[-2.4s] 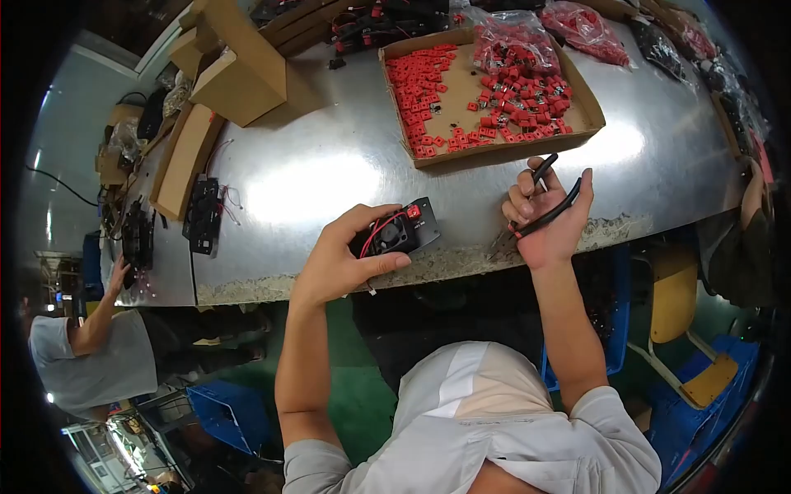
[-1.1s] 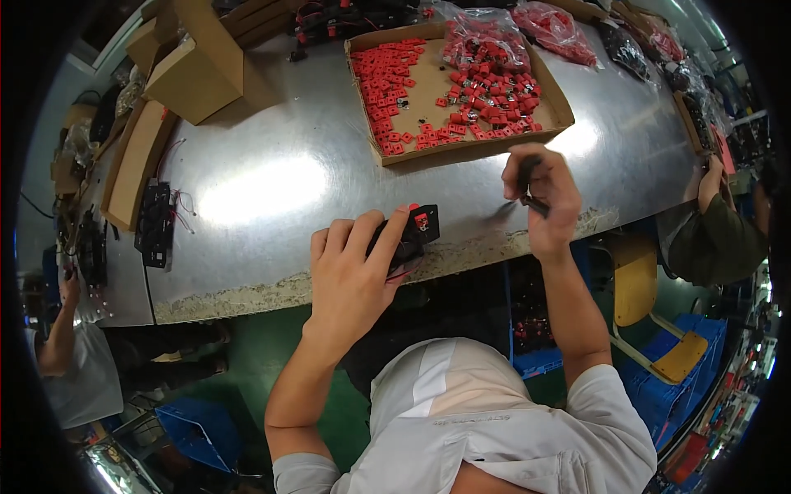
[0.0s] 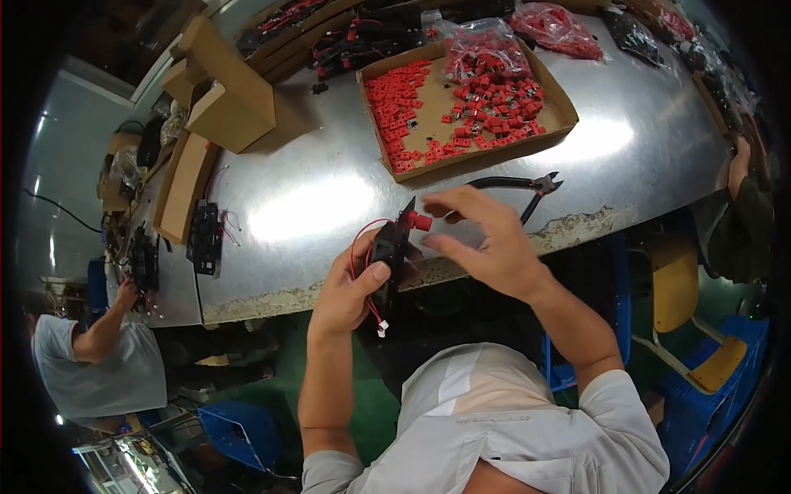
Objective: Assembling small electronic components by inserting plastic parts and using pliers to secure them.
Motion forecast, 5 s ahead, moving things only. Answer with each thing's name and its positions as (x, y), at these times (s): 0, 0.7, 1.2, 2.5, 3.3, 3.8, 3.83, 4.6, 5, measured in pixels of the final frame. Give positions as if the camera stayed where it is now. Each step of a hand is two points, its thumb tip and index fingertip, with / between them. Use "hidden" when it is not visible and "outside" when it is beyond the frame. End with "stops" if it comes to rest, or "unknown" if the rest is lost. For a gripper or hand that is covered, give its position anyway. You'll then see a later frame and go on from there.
black fan panel assembly with red terminal and wires: (391, 257) (422, 247) (436, 252) (407, 254) (402, 250) (402, 233) (403, 232) (405, 236) (395, 241)
left hand: (394, 273)/(404, 228) (436, 279)/(417, 228) (448, 285)/(420, 222) (403, 276)/(391, 231) (400, 278)/(393, 226) (391, 259)/(404, 234) (390, 258)/(403, 232) (402, 263)/(402, 223) (393, 272)/(402, 234)
right hand: (435, 242)/(428, 197) (444, 234)/(443, 205) (441, 251)/(447, 216) (434, 237)/(425, 215) (435, 238)/(426, 216) (424, 232)/(420, 211) (424, 232)/(421, 211) stops

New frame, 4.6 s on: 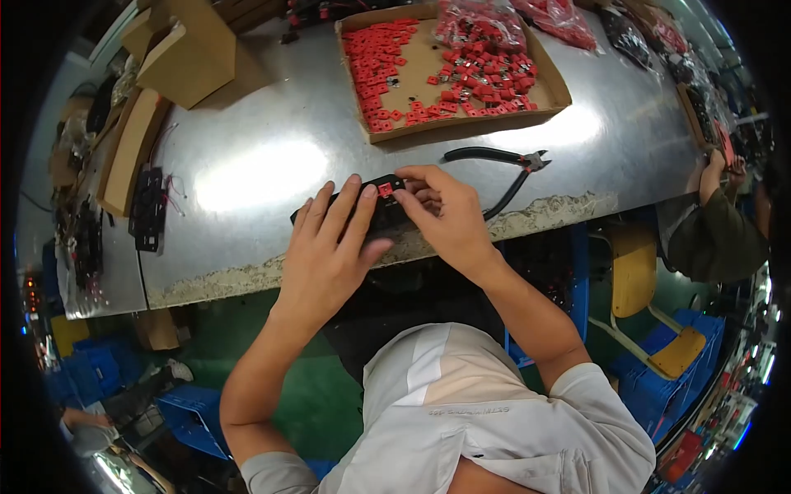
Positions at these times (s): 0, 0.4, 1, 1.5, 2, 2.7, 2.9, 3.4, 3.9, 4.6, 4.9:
black fan panel assembly with red terminal and wires: (376, 206) (364, 212) (370, 222) (368, 214) (366, 209) (374, 207) (367, 204) (400, 283) (404, 300) (389, 276) (394, 240)
left hand: (370, 236)/(376, 191) (359, 247)/(375, 204) (352, 251)/(380, 217) (360, 247)/(369, 204) (364, 237)/(362, 189) (369, 240)/(379, 196) (356, 233)/(363, 188) (402, 310)/(370, 254) (420, 322)/(382, 266) (386, 305)/(373, 260) (380, 271)/(384, 221)
right hand: (398, 198)/(397, 174) (404, 201)/(398, 174) (414, 210)/(407, 182) (475, 182)/(484, 131) (479, 238)/(471, 158) (468, 241)/(468, 162) (465, 234)/(470, 154) (426, 261)/(416, 233) (419, 279)/(411, 259) (421, 255)/(406, 231) (412, 232)/(394, 206)

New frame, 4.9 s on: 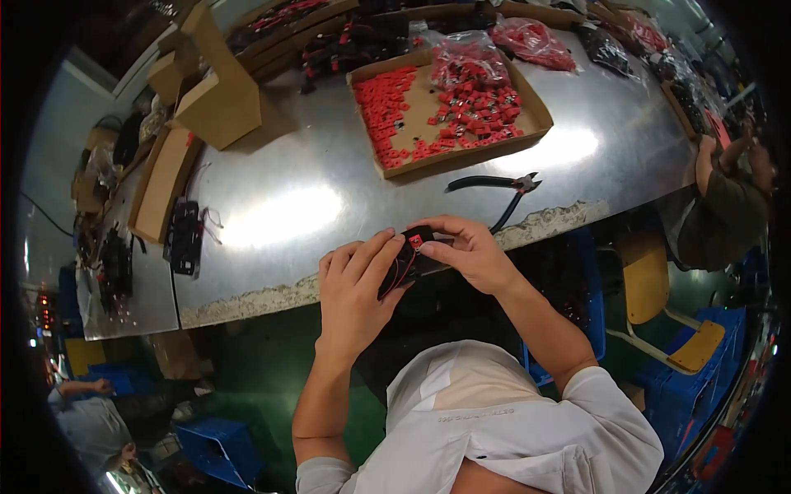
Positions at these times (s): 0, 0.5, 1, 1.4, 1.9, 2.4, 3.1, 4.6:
black fan panel assembly with red terminal and wires: (409, 256) (426, 247) (419, 254) (416, 242) (436, 246) (381, 234) (388, 234) (391, 225)
left hand: (399, 285)/(399, 238) (417, 279)/(420, 231) (418, 279)/(435, 254) (411, 276)/(426, 243) (429, 277)/(426, 234) (393, 268)/(372, 219) (387, 261)/(385, 224) (389, 254)/(396, 210)
right hand: (424, 248)/(408, 228) (442, 238)/(423, 221) (443, 239)/(424, 223) (440, 235)/(424, 216) (461, 228)/(447, 213) (429, 231)/(420, 200) (405, 225)/(393, 205) (405, 218)/(395, 199)

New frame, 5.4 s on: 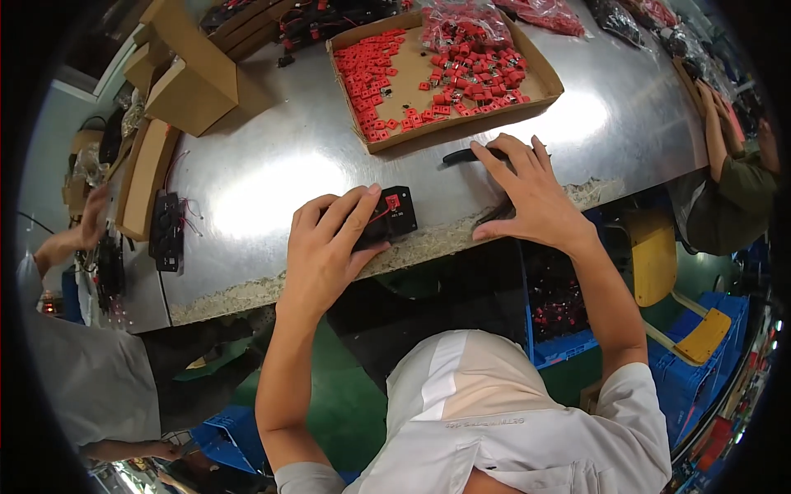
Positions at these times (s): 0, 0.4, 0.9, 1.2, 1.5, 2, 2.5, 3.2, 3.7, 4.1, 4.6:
black fan panel assembly with red terminal and wires: (382, 219) (384, 224) (389, 225) (394, 227) (376, 232) (361, 229) (367, 218) (367, 216) (278, 222) (180, 255) (53, 305)
black-handled cutting pliers: (494, 164) (518, 165) (520, 160) (534, 165) (496, 163) (465, 195) (423, 167) (419, 156) (322, 142) (243, 146) (465, 134)
left hand: (373, 246)/(376, 189) (389, 253)/(378, 197) (387, 251)/(383, 197) (385, 254)/(387, 203) (379, 256)/(368, 206) (369, 252)/(353, 201) (369, 245)/(352, 194) (386, 236)/(359, 195) (314, 236)/(268, 198) (225, 256)/(156, 237) (103, 325)/(84, 315)
right hand: (481, 233)/(479, 148) (502, 209)/(496, 129) (605, 114)/(482, 102) (611, 128)/(489, 116) (484, 188)/(464, 133) (434, 219)/(432, 174) (387, 188)/(393, 176) (389, 181)/(401, 174) (292, 172)/(320, 173) (215, 187)/(251, 169) (438, 140)/(446, 115)

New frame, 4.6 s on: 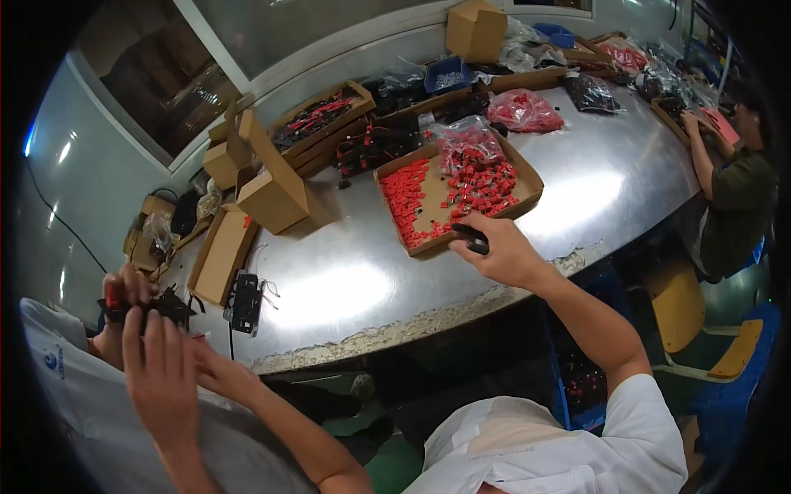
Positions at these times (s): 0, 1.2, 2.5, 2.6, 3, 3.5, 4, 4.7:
black-handled cutting pliers: (472, 238) (407, 293) (448, 304) (450, 304) (454, 300) (444, 288) (438, 282) (429, 278)
left hand: (195, 341)/(175, 329) (314, 309)/(316, 304) (321, 311)/(322, 305) (321, 311)/(322, 305) (324, 306)/(318, 305) (310, 303)/(316, 289) (311, 313)/(308, 310) (456, 311)/(471, 308)
right hand: (455, 245)/(461, 227) (434, 286)/(422, 271) (473, 288)/(465, 272) (473, 288)/(465, 272) (466, 298)/(461, 276) (459, 301)/(453, 279) (465, 300)/(457, 278) (465, 296)/(459, 269)

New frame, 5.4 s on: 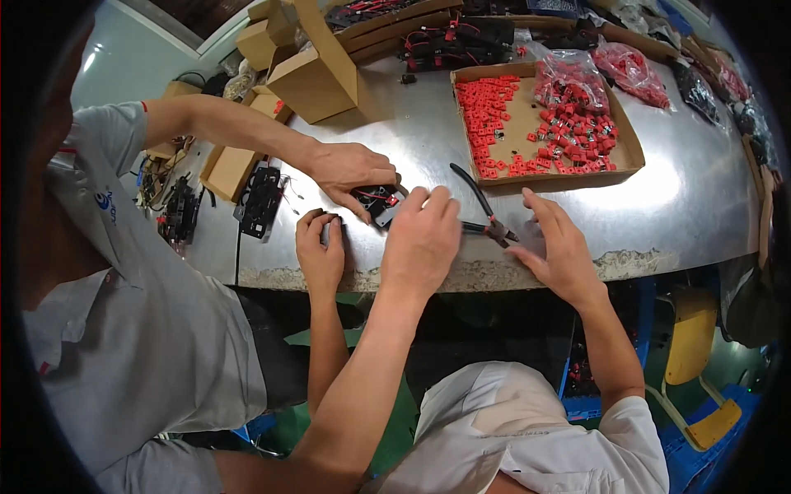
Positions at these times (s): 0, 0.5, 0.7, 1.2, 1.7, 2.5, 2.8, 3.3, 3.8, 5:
small dark gray object: (328, 231) (327, 231) (329, 231) (313, 237) hidden hidden hidden hidden hidden hidden
left hand: (446, 232)/(450, 224) (462, 215)/(460, 209) (455, 234)/(458, 223) (418, 159)/(425, 150) (320, 171)/(351, 177) (292, 177)/(343, 147) (287, 182)/(323, 160) (323, 172)/(365, 148) (312, 170)/(359, 132) (335, 117)/(386, 106)
right hand: (516, 252)/(527, 191) (531, 242)/(537, 201) (533, 242)/(538, 203) (507, 203)/(510, 191) (541, 142)/(545, 136) (565, 115)/(575, 120) stops

